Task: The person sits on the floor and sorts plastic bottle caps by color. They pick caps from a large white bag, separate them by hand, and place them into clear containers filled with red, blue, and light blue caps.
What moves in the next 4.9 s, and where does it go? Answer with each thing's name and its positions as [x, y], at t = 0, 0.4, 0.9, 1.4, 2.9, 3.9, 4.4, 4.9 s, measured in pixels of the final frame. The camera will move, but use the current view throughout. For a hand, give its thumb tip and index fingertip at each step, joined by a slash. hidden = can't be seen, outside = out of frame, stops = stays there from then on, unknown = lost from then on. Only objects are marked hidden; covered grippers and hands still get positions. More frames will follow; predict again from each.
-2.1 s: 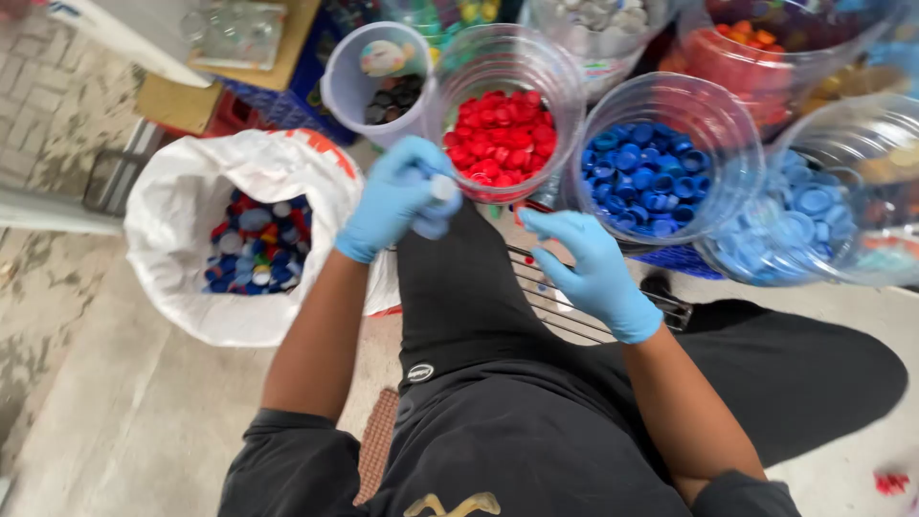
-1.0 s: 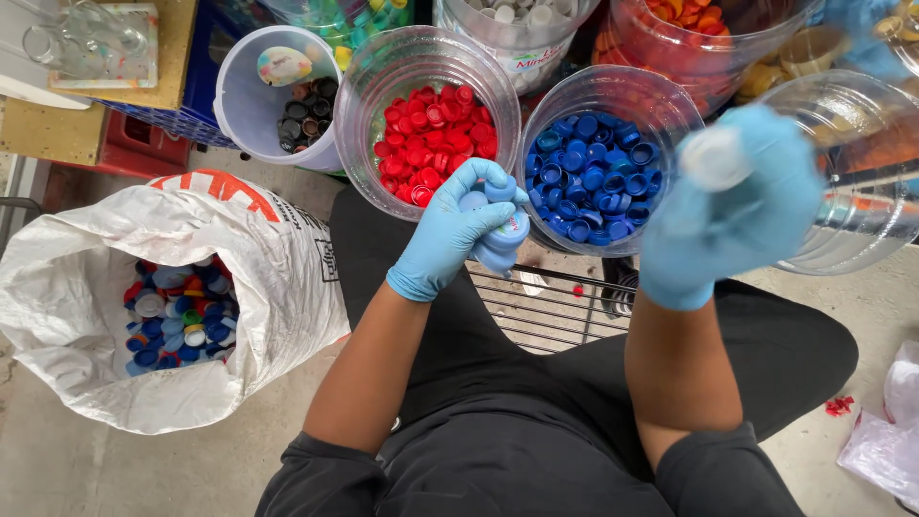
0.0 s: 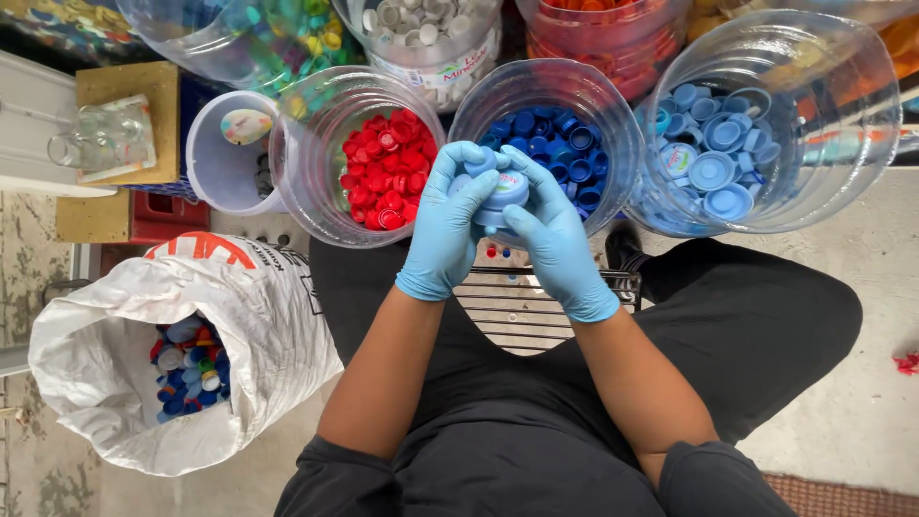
large light blue caps: [503, 198] [541, 191] [601, 164] [597, 170] [428, 144] [793, 144] [795, 134] [760, 184]
handful of small light blue and gold caps: [472, 169] [498, 171] [490, 186] [518, 210] [448, 264] [512, 250] stops
left hand: [499, 167]/[483, 153] [520, 169]/[504, 155] [506, 175]/[494, 161] [533, 179]/[531, 173] [435, 228]/[447, 240] [507, 205]/[525, 210] [511, 210]/[537, 203] [521, 220]/[551, 203]
right hand: [497, 205]/[511, 146] [544, 181]/[548, 153] [649, 142]/[583, 129] [641, 146]/[581, 126] [429, 131]/[417, 108] [860, 151]/[794, 109] [827, 152]/[801, 123] [619, 202]/[603, 158]

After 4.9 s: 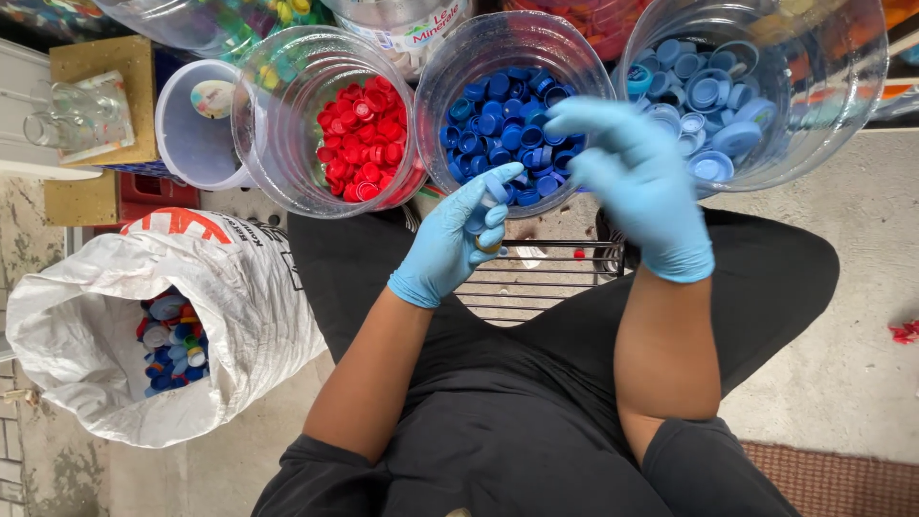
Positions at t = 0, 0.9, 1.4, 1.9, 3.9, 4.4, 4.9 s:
handful of small light blue and gold caps: [485, 218] [481, 229] [476, 225] [466, 214] hidden hidden hidden
left hand: [486, 182]/[520, 166] [478, 182]/[510, 172] [473, 176]/[502, 174] [458, 175]/[475, 178] unknown
right hand: [581, 159]/[562, 111] [625, 121]/[594, 76] [532, 189]/[524, 158] [464, 222]/[474, 223] [533, 172]/[513, 162] [476, 244]/[498, 231] [476, 212]/[489, 173]

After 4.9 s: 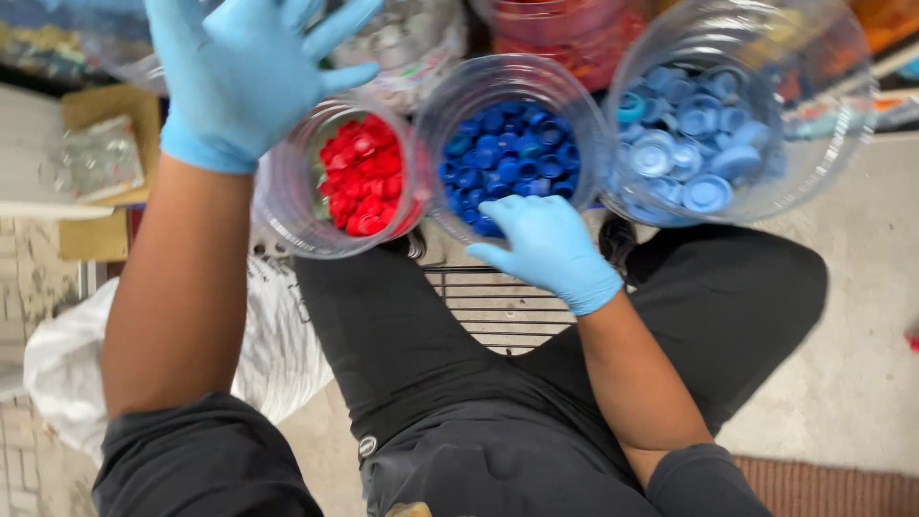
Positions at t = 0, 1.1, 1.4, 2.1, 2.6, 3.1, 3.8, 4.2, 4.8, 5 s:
handful of mixed bottle caps: hidden hidden hidden hidden hidden [111, 379] [376, 191] [428, 150] [292, 203] [291, 207]
red bottle cap: hidden hidden hidden hidden hidden hidden [438, 238] [526, 180] [465, 199] [443, 223]
white bottle cap: hidden hidden hidden hidden hidden hidden [430, 243] [521, 190] [464, 210] hidden
dark blue bottle cap: hidden hidden hidden hidden hidden hidden [425, 260] [517, 207] [465, 231] [451, 221]
left hand: outside [249, 341]/[217, 315] [255, 347]/[229, 313] [249, 331]/[230, 307] [206, 353]/[197, 333] [137, 373]/[106, 375] [401, 170]/[361, 175] [465, 127]/[424, 131] [257, 181]/[259, 179] [257, 186]/[252, 185]
right hand: [473, 249]/[485, 209] [511, 220]/[518, 192] [516, 215]/[521, 191] [506, 209]/[514, 186] [509, 209]/[514, 188] [506, 209]/[504, 187] [431, 260]/[429, 181] [533, 180]/[516, 147] [462, 206]/[457, 178] [429, 226]/[422, 206]

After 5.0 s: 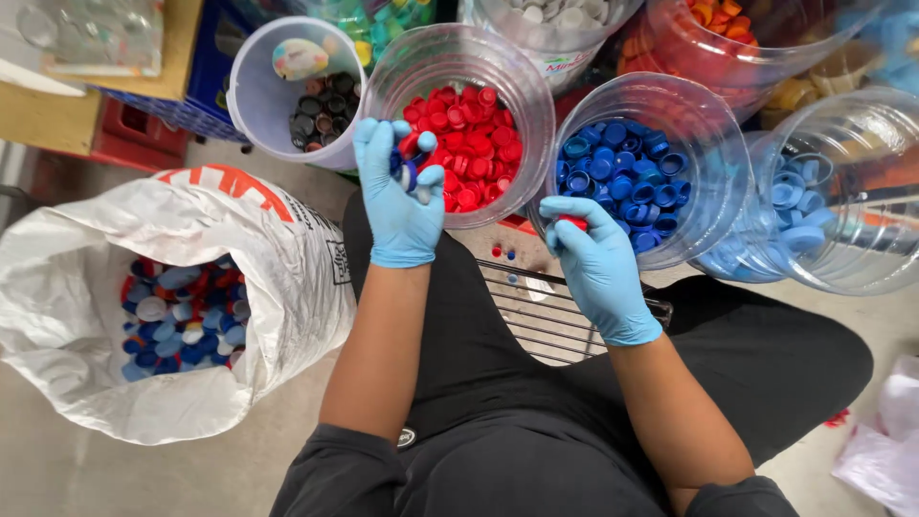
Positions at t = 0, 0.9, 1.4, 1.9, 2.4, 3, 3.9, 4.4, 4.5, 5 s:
handful of mixed bottle caps: [406, 161] [449, 131] [469, 141] [471, 140] [464, 136] [440, 138] [439, 137] [424, 128] [424, 131] [409, 131]
red bottle cap: [572, 223] [517, 153] [508, 130] [497, 124] [492, 127] hidden hidden hidden hidden hidden
white bottle cap: hidden hidden [514, 128] [500, 127] [514, 125] [611, 6] hidden hidden hidden hidden
gray-blue bottle cap: hidden hidden hidden hidden [530, 122] [626, 22] [791, 23] hidden hidden hidden
dark blue bottle cap: [584, 224] [541, 160] [537, 135] [532, 132] [548, 124] [631, 41] [788, 64] outside outside [755, 183]
left hand: [381, 128]/[373, 125] [448, 104]/[435, 106] [502, 118]/[478, 116] [504, 123]/[484, 118] [495, 123]/[472, 115] [477, 127]/[449, 118] [477, 133]/[449, 118] [457, 120]/[433, 114] [456, 124]/[431, 116] [443, 127]/[419, 121]
right hand: [556, 222]/[552, 200] [512, 172]/[492, 125] [499, 149]/[498, 105] [496, 143]/[489, 102] [506, 140]/[514, 99] outside [764, 24]/outside outside outside [811, 140]/[784, 108]

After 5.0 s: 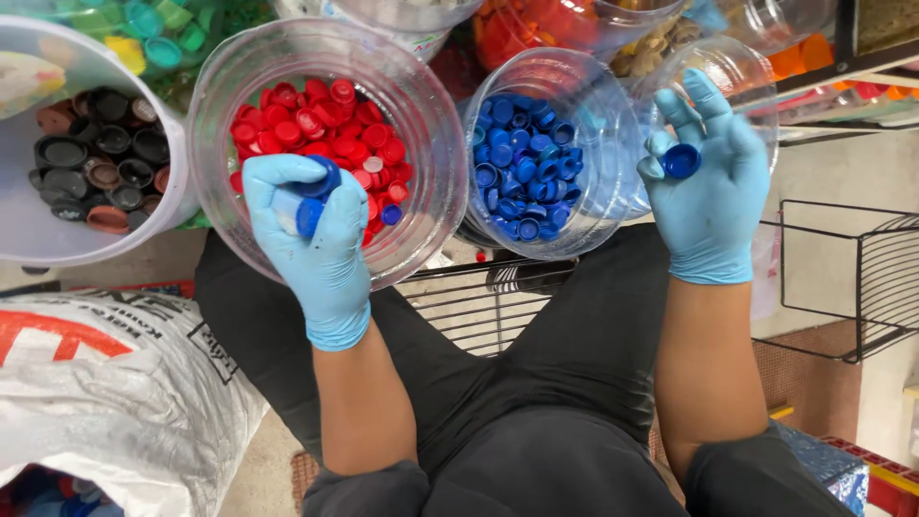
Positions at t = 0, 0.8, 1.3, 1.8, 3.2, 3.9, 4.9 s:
handful of mixed bottle caps: [306, 198] [265, 216] [244, 221] [249, 223] [332, 243] [375, 215] [495, 211]
left hand: [353, 180]/[315, 181] [315, 197]/[272, 192] [296, 205]/[254, 194] [297, 207]/[254, 205] [330, 262]/[346, 217] [379, 192]/[398, 177] [539, 213]/[503, 207]
right hand: [730, 118]/[691, 82] [369, 200]/[375, 206] [395, 184]/[374, 184] [534, 196]/[519, 162] [479, 67]/[439, 20] [503, 142]/[464, 80] [561, 185]/[580, 123]

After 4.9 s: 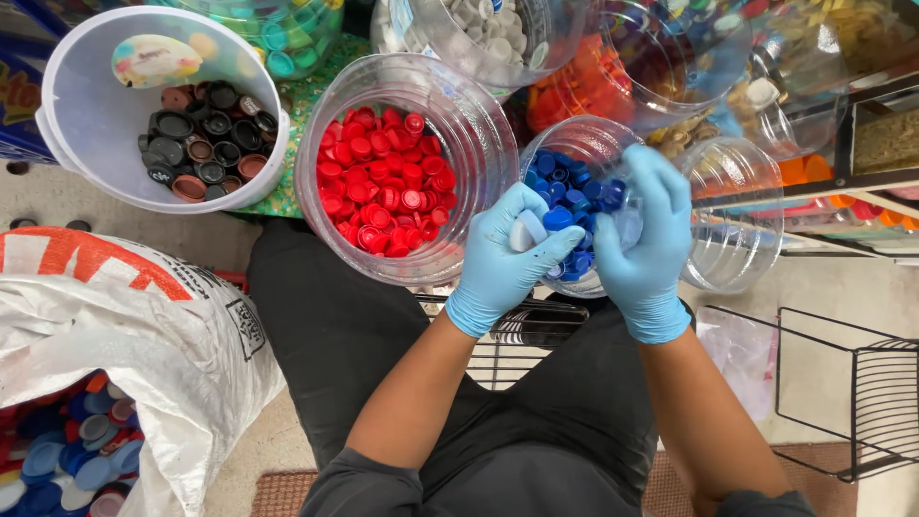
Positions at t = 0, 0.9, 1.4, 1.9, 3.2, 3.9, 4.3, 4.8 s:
handful of mixed bottle caps: [541, 228] [553, 240] [570, 256] [570, 256] [531, 242] [551, 287] [547, 278] [551, 276]
left hand: [580, 235]/[549, 226] [586, 244]/[571, 230] [580, 256]/[587, 223] [595, 265]/[591, 250] [549, 208]/[563, 206] [572, 252]/[577, 252] [558, 266]/[561, 258] [558, 262]/[566, 255]
right hand: [604, 212]/[628, 163] [596, 223]/[604, 183] [576, 239]/[590, 243] [746, 214]/[731, 219] [603, 198]/[590, 170] [601, 276]/[610, 274] [592, 287]/[602, 280] [833, 273]/[848, 273]

